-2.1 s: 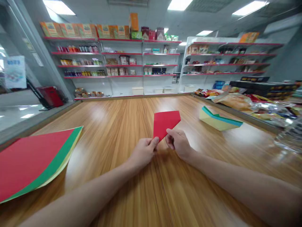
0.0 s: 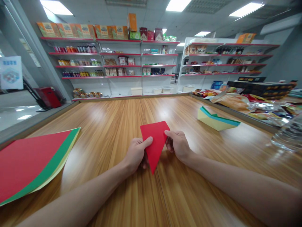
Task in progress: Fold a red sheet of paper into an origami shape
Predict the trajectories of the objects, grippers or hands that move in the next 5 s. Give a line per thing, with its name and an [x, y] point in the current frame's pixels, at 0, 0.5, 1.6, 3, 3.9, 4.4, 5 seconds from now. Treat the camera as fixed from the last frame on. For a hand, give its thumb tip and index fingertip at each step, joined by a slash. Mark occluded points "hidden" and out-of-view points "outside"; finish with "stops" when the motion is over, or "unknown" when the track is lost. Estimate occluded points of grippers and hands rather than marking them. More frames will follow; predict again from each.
folded red paper: [155, 139] [153, 142] [148, 135] [136, 130] [135, 127] [141, 123] [146, 120]
left hand: [154, 137]/[152, 153] [154, 140]/[153, 149] [147, 132]/[146, 150] unknown
right hand: [165, 131]/[168, 143] [164, 131]/[167, 146] [155, 147]/[160, 161] [150, 154]/[159, 168] [155, 149]/[163, 161] [155, 146]/[156, 159] [153, 156]/[161, 165]

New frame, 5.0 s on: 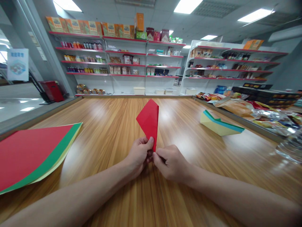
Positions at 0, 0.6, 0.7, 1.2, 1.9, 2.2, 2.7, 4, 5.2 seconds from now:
folded red paper: [150, 120] [166, 124] [168, 125] [163, 126] [156, 136] stops
left hand: [159, 136]/[152, 148] [159, 139]/[158, 152] [159, 140]/[159, 152] [164, 144]/[161, 148] [153, 132]/[155, 145] [153, 131]/[152, 146] [152, 132]/[152, 146] [152, 133]/[148, 148] [153, 133]/[150, 148]
right hand: [154, 156]/[162, 166] [157, 152]/[160, 164] [158, 152]/[161, 164] [162, 143]/[169, 156] [159, 151]/[166, 163] [158, 151]/[167, 164] [159, 148]/[169, 162] [173, 129]/[176, 138] [170, 133]/[175, 145]

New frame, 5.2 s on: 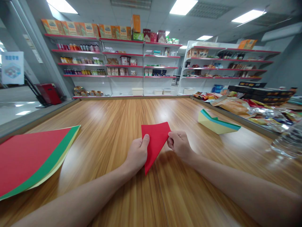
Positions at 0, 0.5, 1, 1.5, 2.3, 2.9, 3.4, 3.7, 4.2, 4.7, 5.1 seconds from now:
folded red paper: [154, 138] [153, 137] [152, 137] [153, 137] [151, 136] [149, 134] [148, 134] [148, 134] [146, 132] [144, 132] [151, 135]
left hand: [151, 134]/[148, 149] [150, 133]/[152, 145] [157, 141]/[156, 145] [157, 141]/[156, 146] [156, 139]/[156, 149] [155, 139]/[155, 151] [153, 137]/[151, 149] [152, 136]/[151, 149] [149, 133]/[148, 146] [148, 133]/[147, 148] [154, 135]/[153, 151]
right hand: [168, 133]/[173, 145] [164, 137]/[168, 151] [161, 141]/[167, 156] [161, 142]/[167, 156] [158, 146]/[162, 159] [155, 149]/[162, 161] [154, 155]/[161, 169] [152, 159]/[161, 174] [151, 164]/[160, 177] [153, 170]/[160, 180] [154, 160]/[159, 173]

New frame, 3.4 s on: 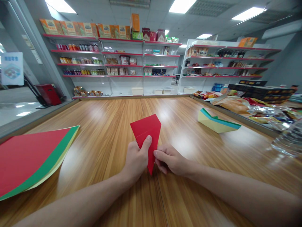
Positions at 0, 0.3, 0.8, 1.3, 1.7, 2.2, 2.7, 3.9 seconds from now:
left hand: [152, 136]/[151, 149] [151, 135]/[150, 149] [149, 133]/[147, 145] [147, 133]/[146, 147] [153, 134]/[152, 151] [154, 134]/[153, 152] [155, 136]/[156, 151] [157, 139]/[156, 149]
right hand: [153, 154]/[161, 168] [151, 159]/[160, 173] [151, 164]/[159, 176] [152, 170]/[159, 180] [153, 160]/[158, 173] [156, 152]/[162, 164] [159, 146]/[163, 156] [162, 140]/[165, 148]

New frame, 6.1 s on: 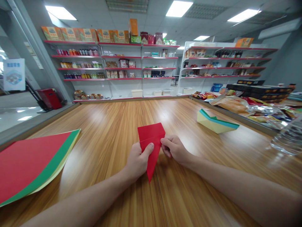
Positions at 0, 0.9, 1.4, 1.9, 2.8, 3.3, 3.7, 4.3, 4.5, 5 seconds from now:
folded red paper: [151, 142] [150, 140] [147, 138] [143, 135] [141, 133] [146, 134] [149, 134] [151, 139] stops
left hand: [157, 143]/[158, 150] [155, 141]/[155, 152] [152, 140]/[151, 149] [148, 136]/[147, 145] [145, 135]/[145, 144] [150, 137]/[150, 147] [153, 138]/[152, 148] [155, 139]/[158, 145] [156, 140]/[159, 145] [157, 141]/[159, 145]
right hand: [161, 140]/[165, 151] [157, 148]/[163, 158] [153, 156]/[161, 168] [150, 163]/[158, 177] [152, 168]/[158, 179] [155, 161]/[162, 171] [156, 157]/[165, 167] [160, 144]/[167, 153] [159, 145]/[165, 153] [162, 135]/[166, 145]

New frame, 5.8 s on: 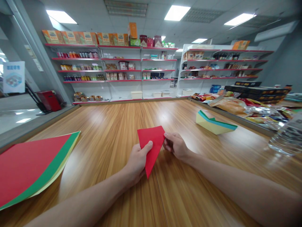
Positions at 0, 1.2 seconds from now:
left hand: [157, 141]/[157, 146] [152, 140]/[151, 155]
right hand: [165, 134]/[167, 144] [154, 148]/[161, 161]

